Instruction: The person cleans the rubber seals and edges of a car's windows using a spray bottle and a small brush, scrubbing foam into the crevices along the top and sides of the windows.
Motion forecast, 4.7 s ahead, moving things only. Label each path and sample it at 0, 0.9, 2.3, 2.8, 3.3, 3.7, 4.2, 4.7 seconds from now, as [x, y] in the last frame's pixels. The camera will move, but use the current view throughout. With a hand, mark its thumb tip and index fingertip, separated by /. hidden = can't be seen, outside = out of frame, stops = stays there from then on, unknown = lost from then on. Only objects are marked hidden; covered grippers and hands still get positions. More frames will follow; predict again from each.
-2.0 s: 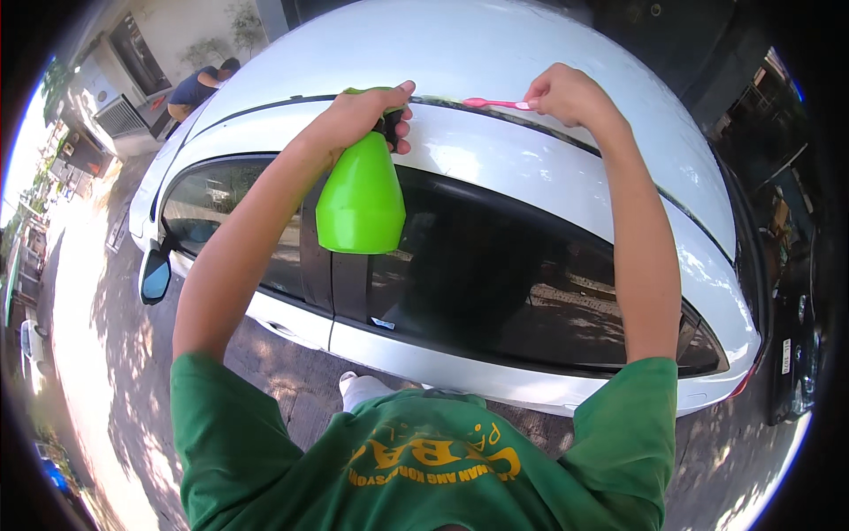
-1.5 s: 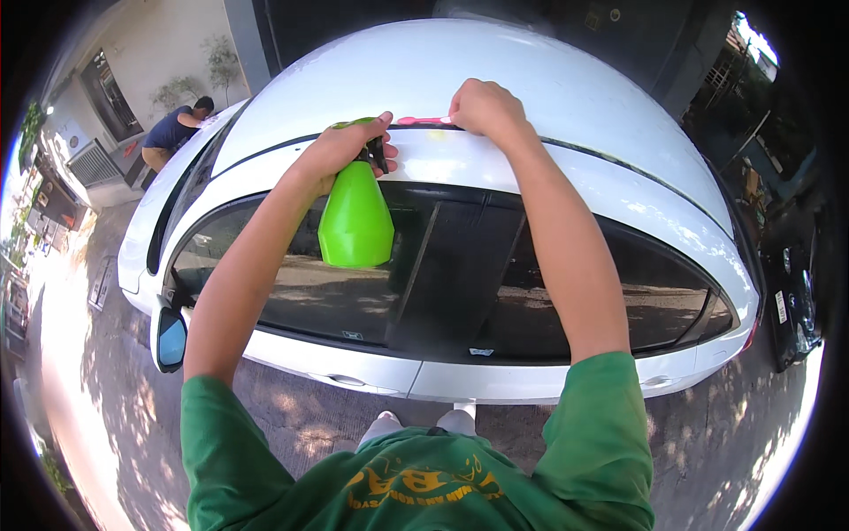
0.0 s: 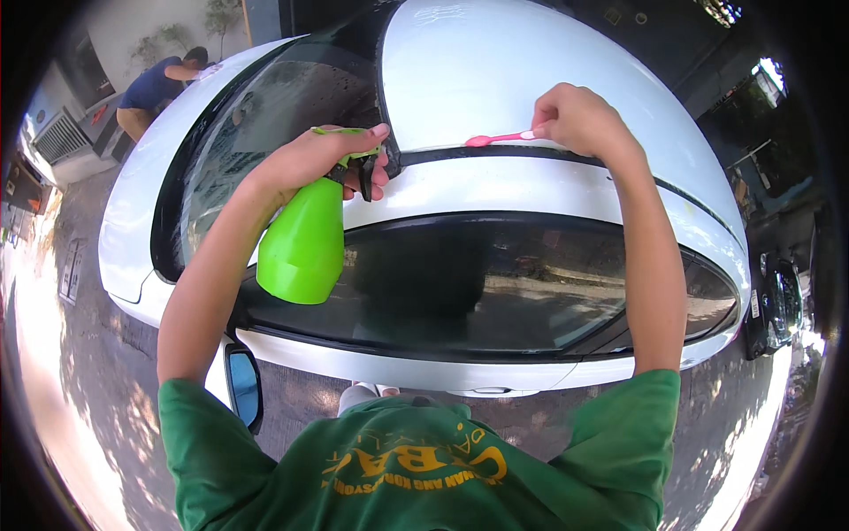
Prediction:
green spray bottle: [306, 231] [259, 226] [247, 219] [252, 195] [271, 157] [268, 167] [267, 165] [271, 172]
pink toothbrush: [501, 138] [453, 151] [453, 115] [445, 136] [421, 142] [437, 132] [443, 147] [437, 129]
left hand: [401, 129]/[388, 164] [319, 126]/[327, 162] [304, 131]/[313, 166] [298, 110]/[319, 137] [287, 69]/[310, 86] [269, 79]/[299, 89] stops
right hand: [533, 135]/[543, 134] [489, 134]/[495, 136] [475, 91]/[484, 93] [487, 150]/[454, 129] [465, 187]/[435, 142] [478, 183]/[448, 135] [471, 214]/[455, 156] [478, 188]/[444, 132]

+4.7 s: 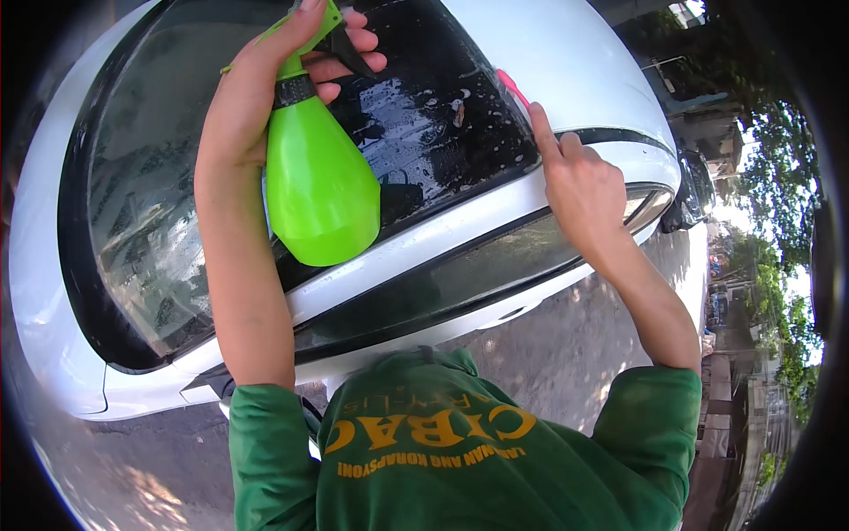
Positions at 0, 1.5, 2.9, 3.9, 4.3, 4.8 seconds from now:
green spray bottle: [318, 167] [326, 180] [314, 185] [302, 184] [301, 182] [309, 185]
pink toothbrush: [517, 93] [529, 112] [497, 75] outside outside outside
left hand: outside/[352, 17] [343, 13]/[375, 40] [345, 9]/[376, 45] [338, 22]/[369, 58] [335, 25]/[367, 56] [351, 32]/[380, 68]
right hand: [568, 161]/[539, 102] [564, 171]/[549, 138] [546, 127]/[523, 93] [465, 20]/[454, 4] [467, 23]/[455, 5] outside

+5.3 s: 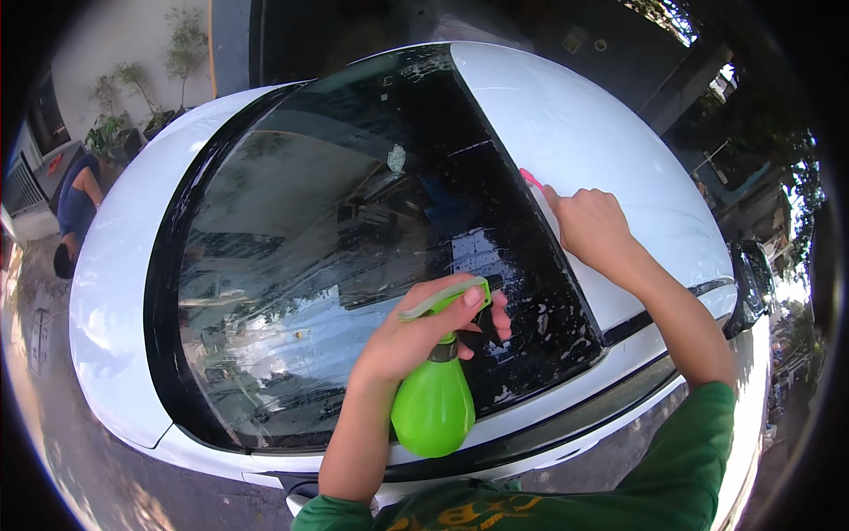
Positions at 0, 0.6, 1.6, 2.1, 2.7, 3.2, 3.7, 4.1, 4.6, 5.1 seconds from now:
green spray bottle: [434, 398] [420, 392] [428, 401] [423, 399] [426, 393] [445, 281] [457, 188] [457, 188] [440, 166] [432, 173]
pink toothbrush: [533, 182] [485, 111] [494, 120] [480, 101] [566, 240] [667, 244] [665, 252] [665, 254] [664, 253] [661, 247]
left hand: [484, 285]/[499, 304] [469, 283]/[484, 301] [476, 285]/[493, 304] [466, 289]/[482, 301] [465, 277]/[481, 291] [537, 175]/[519, 201] [529, 127]/[514, 145] [534, 127]/[516, 142] [506, 112]/[488, 125] [496, 106]/[476, 122]
right hand: [565, 218]/[554, 193] [513, 126]/[509, 123] [520, 142]/[518, 138] [500, 122]/[502, 119] [610, 278]/[589, 250] [668, 284]/[671, 258] [668, 289]/[673, 264] [667, 291]/[671, 267] [666, 290]/[669, 266] [669, 283]/[669, 257]

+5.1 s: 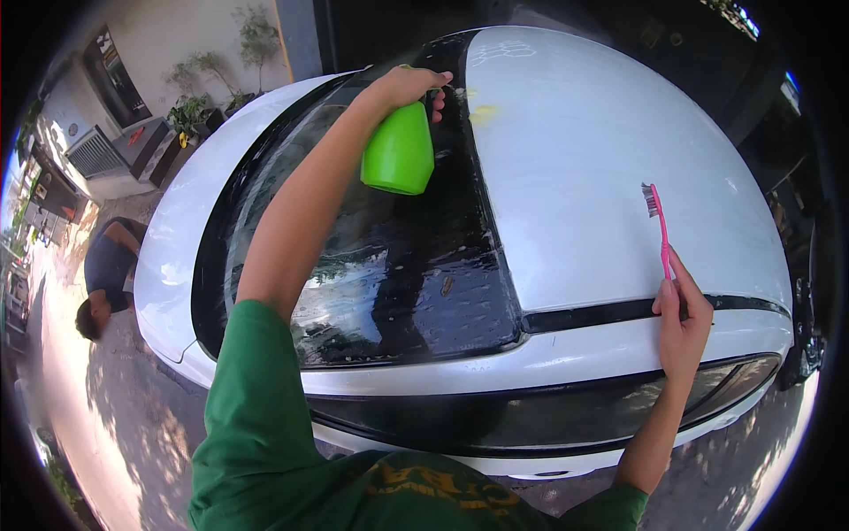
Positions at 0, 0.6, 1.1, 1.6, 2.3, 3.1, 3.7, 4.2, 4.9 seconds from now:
green spray bottle: [399, 143] [285, 237] [280, 255] [273, 250] [261, 246] [196, 418] [216, 475] [288, 519] [314, 524]
pink toothbrush: [662, 231] [494, 111] [494, 115] [495, 124] [497, 140] [519, 231] [493, 166] [489, 127] [440, 435]
left hand: [455, 77]/[445, 95] [311, 213]/[291, 199] [306, 233]/[283, 215] [297, 243]/[277, 222] [277, 221]/[251, 205] [183, 391]/[158, 367] [204, 462]/[189, 453] [291, 518]/[280, 514] [306, 511]/[291, 511]
right hand: [671, 281]/[673, 246] [525, 136]/[522, 130] [520, 136]/[520, 131] [491, 78]/[491, 72] [528, 168]/[524, 164] [553, 273]/[548, 264] [522, 199]/[522, 182] [507, 155]/[505, 146] [494, 447]/[468, 433]

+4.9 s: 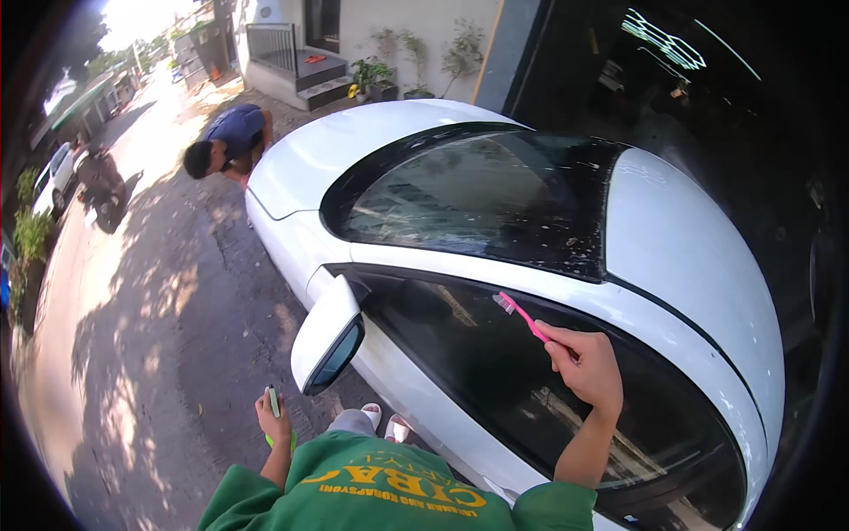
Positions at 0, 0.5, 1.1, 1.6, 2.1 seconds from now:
green spray bottle: [275, 414] [247, 461] [195, 431] [242, 433] [291, 480]
pink toothbrush: [523, 316] [347, 372] [256, 407] [365, 500] outside
left hand: [280, 398]/[266, 389] [244, 444]/[234, 444] [196, 415]/[189, 412] [254, 427]/[249, 415] [315, 485]/[315, 471]
right hand: [551, 344]/[541, 323] [370, 391]/[356, 372] [268, 420]/[265, 408] [359, 515]/[364, 502] outside

